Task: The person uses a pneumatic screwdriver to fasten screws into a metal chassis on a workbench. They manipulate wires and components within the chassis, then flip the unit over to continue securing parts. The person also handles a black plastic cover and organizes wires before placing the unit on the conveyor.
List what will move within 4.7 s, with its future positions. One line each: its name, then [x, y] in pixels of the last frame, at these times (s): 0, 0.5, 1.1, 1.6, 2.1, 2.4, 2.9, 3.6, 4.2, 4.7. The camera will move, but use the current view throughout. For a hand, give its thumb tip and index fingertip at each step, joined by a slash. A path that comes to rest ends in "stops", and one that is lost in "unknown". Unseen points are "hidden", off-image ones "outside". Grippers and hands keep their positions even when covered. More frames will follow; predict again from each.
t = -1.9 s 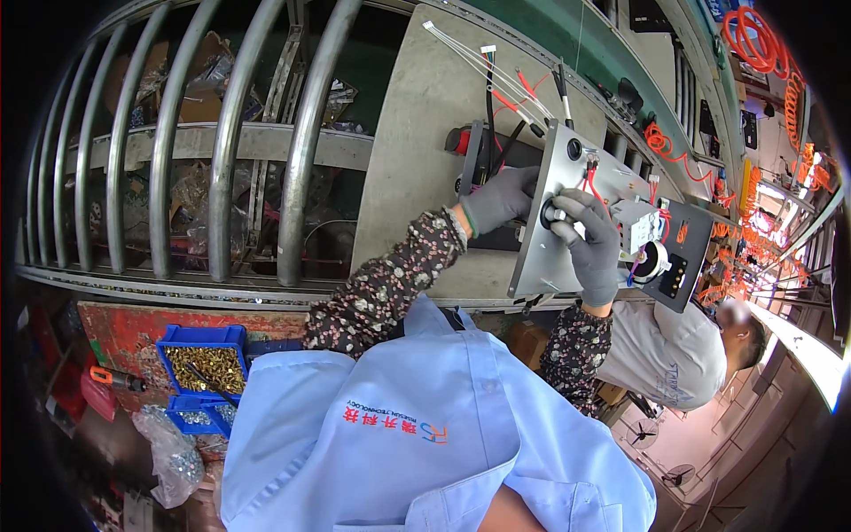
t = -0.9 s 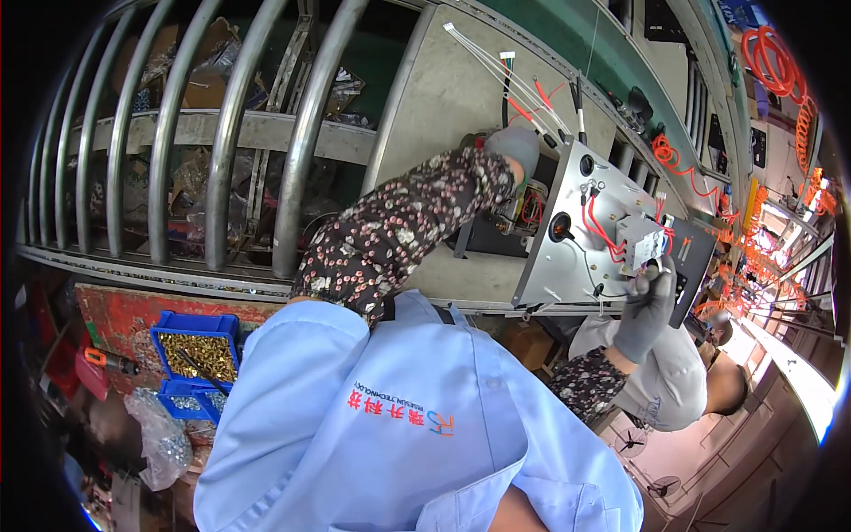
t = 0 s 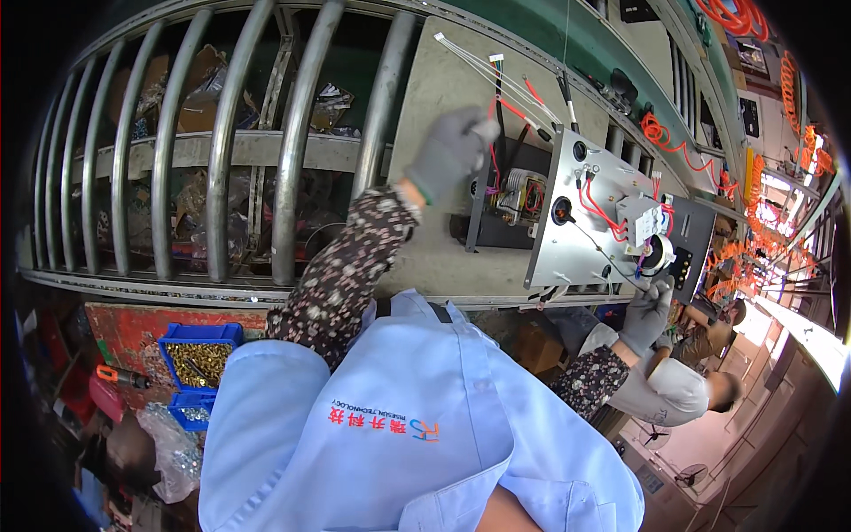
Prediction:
thin black wire: [605, 255] [571, 255] stops
long red wire: [493, 160] [469, 193] [455, 163] [491, 144] [459, 171] [494, 152] [639, 222] [608, 212] [608, 195] [609, 175]
black and white cable bundle with white connectors: [497, 82] [497, 82] [497, 82] [497, 82] [497, 82] [497, 82] [497, 82] [484, 112] [466, 82] [464, 105]
left hand: [496, 128]/[495, 139] [525, 157]/[527, 153] [547, 210]/[553, 200] [558, 224]/[551, 149] [565, 196]/[571, 162] [590, 202]/[591, 190] [494, 108]/[477, 109] [488, 85]/[480, 83] [451, 58]/[455, 47] [434, 79]/[449, 82]
right hand: [669, 292]/[669, 276] [656, 277]/[670, 277] [483, 256]/[506, 227] [511, 255]/[508, 240] [511, 294]/[508, 288] [574, 281]/[574, 269] [718, 254]/[702, 239] [675, 226]/[689, 224] [532, 93]/[527, 45] [589, 62]/[601, 47]

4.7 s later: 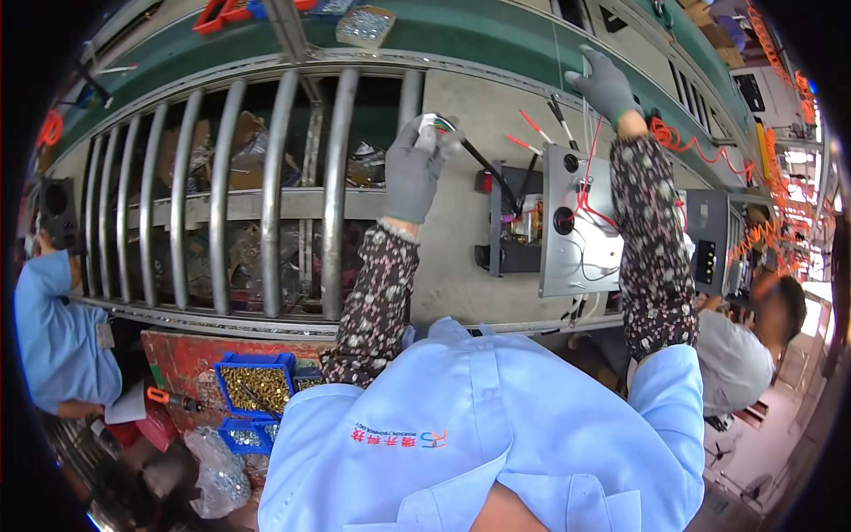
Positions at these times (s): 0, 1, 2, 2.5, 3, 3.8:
beige pallet board: [472, 206] [472, 206] [472, 206] [472, 206] [472, 206] [516, 286]
black and white cable bundle with white connectors: [465, 144] [543, 220] [558, 217] [555, 222] [617, 222] [597, 148]
left hand: [433, 125]/[446, 126] [539, 231]/[546, 229] [548, 228]/[564, 218] [528, 229]/[537, 218] [552, 207]/[551, 192] [524, 275]/[507, 265]
right hand: [570, 79]/[578, 62] [574, 229]/[568, 210] [575, 227]/[574, 216] [583, 225]/[584, 215] [662, 229]/[658, 221] [739, 196]/[728, 180]

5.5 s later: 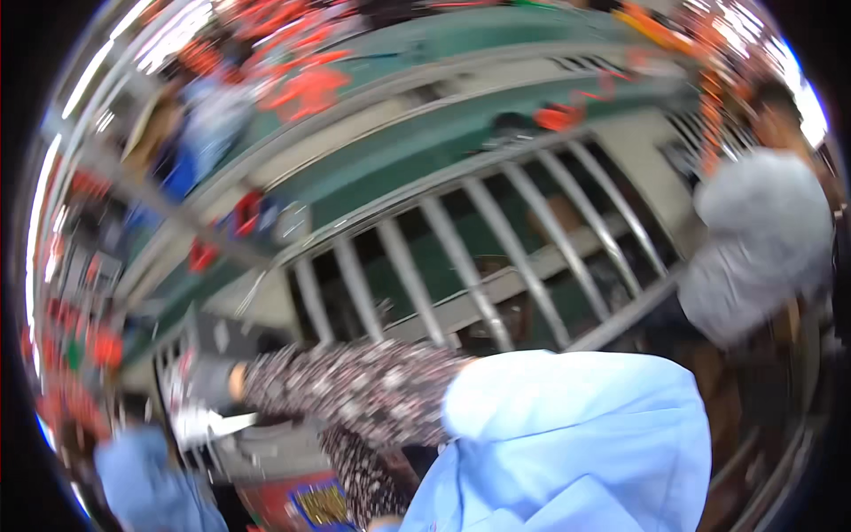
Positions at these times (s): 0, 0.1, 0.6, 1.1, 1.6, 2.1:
metal chassis with wiring and dark panel: [213, 379] [228, 358] [234, 372] [234, 372] [234, 372] hidden
beige pallet board: [259, 432] [250, 418] [258, 421] [340, 257] stops
left hand: [327, 396]/[325, 403] [308, 392]/[305, 399] [299, 380]/[297, 386] [550, 231]/[541, 228] [552, 232]/[538, 229] [644, 235]/[633, 218]
right hand: [210, 381]/[211, 376] [190, 395]/[180, 385] [528, 281]/[532, 264] [654, 263]/[666, 256] [666, 236]/[677, 244] [665, 241]/[676, 246]

